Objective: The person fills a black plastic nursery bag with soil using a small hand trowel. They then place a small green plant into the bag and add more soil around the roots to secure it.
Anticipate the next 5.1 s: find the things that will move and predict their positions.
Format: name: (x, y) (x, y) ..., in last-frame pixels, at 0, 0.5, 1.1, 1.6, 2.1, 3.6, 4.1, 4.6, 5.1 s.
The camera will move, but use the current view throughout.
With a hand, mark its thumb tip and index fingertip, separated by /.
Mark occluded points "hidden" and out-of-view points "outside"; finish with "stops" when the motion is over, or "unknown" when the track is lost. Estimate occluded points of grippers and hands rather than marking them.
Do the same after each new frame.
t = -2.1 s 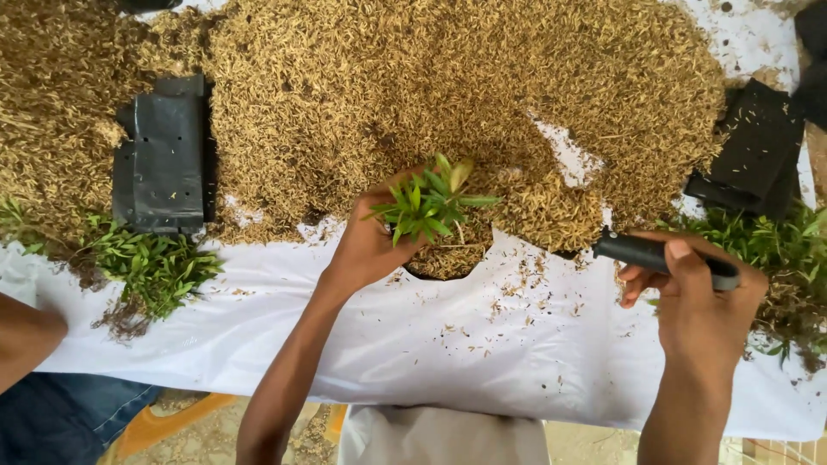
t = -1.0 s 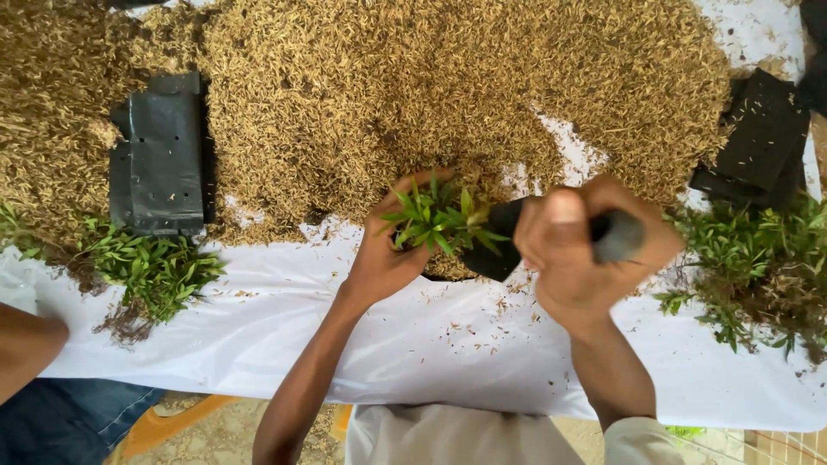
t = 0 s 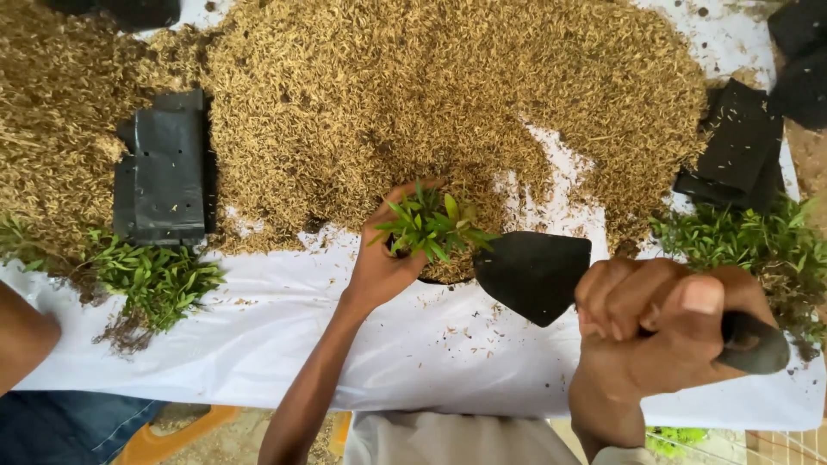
black hand trowel: (566, 282) (536, 271) (538, 273) (539, 271) (534, 260) (499, 266) (504, 224) (515, 186) (503, 190)
left hand: (440, 238)/(450, 218) (446, 231)/(449, 219) (431, 241)/(441, 201) (432, 249)/(444, 198) (428, 256)/(431, 205) (422, 257)/(415, 191) (409, 238)/(414, 190) (414, 189)/(451, 170) (410, 182)/(426, 178)
right hand: (721, 303)/(663, 315) (615, 250)/(600, 299) (605, 262)/(608, 304) (600, 264)/(607, 300) (598, 251)/(607, 286) (541, 244)/(550, 284) (563, 178)/(554, 228) (543, 110)/(547, 168) (476, 146)/(487, 191)

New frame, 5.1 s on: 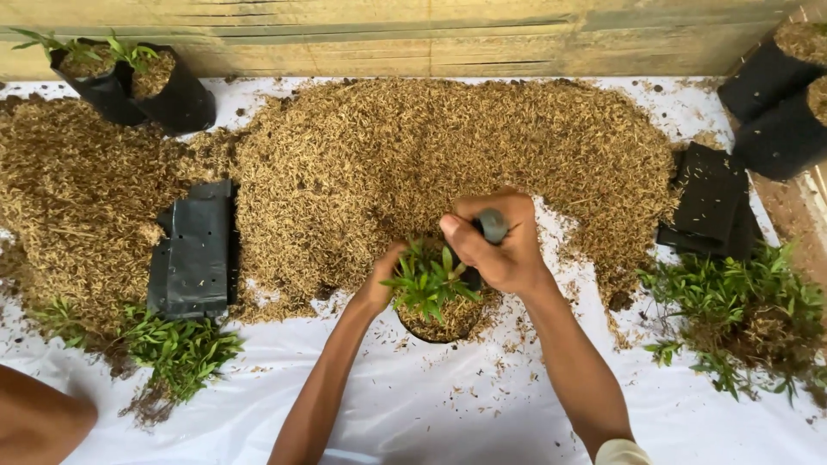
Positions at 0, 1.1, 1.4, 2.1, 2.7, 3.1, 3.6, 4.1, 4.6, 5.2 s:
black hand trowel: (478, 252) (459, 246) (473, 259) (493, 265) (481, 238) (447, 240) (427, 239) (412, 241) (403, 263) (402, 257)
green seedling in black nursery bag: (434, 291) (430, 290) (435, 292) (433, 289) (436, 292) (431, 295) (429, 298) (435, 300) (446, 303) (422, 310)
left hand: (407, 252)/(422, 248) (415, 247)/(441, 235) (414, 252)/(448, 243) (419, 261)/(461, 239) (413, 255)/(444, 234) (389, 269)/(430, 239) (380, 292)/(421, 242) (449, 339)/(439, 305) (472, 358)/(475, 322) (372, 326)/(342, 309)
right hand: (452, 218)/(466, 254) (434, 219)/(454, 245) (463, 223)/(481, 252) (498, 226)/(516, 266) (485, 181)/(506, 225) (433, 192)/(457, 230) (409, 182)/(445, 216) (408, 206)/(419, 211) (380, 262)/(422, 258) (391, 237)/(412, 260)

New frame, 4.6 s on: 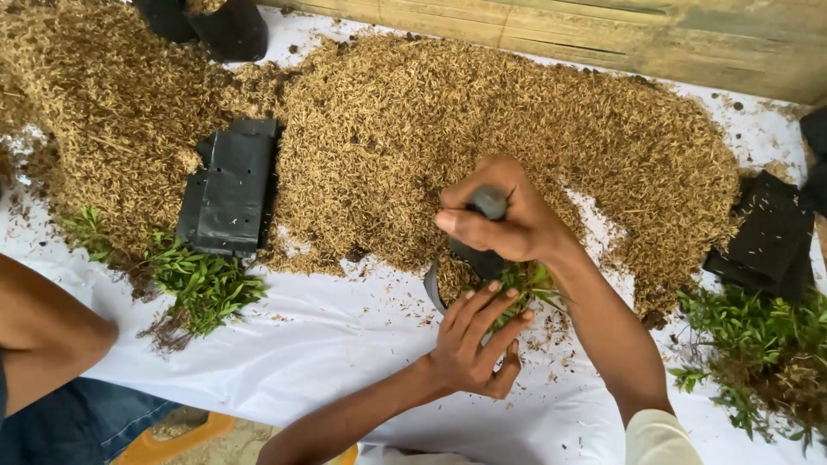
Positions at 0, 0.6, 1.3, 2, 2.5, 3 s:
black hand trowel: (477, 239) (477, 233) (570, 237) (572, 317) (557, 299) (555, 321)
left hand: (511, 346)/(525, 312) (425, 297)/(395, 273) (465, 287)/(467, 235) (498, 298)/(474, 230) (485, 299)/(466, 230) (478, 301)/(464, 234)
right hand: (455, 233)/(496, 237) (471, 209)/(486, 238) (590, 182)/(583, 218) (649, 322)/(663, 330) (609, 290)/(612, 321) (630, 310)/(609, 360)

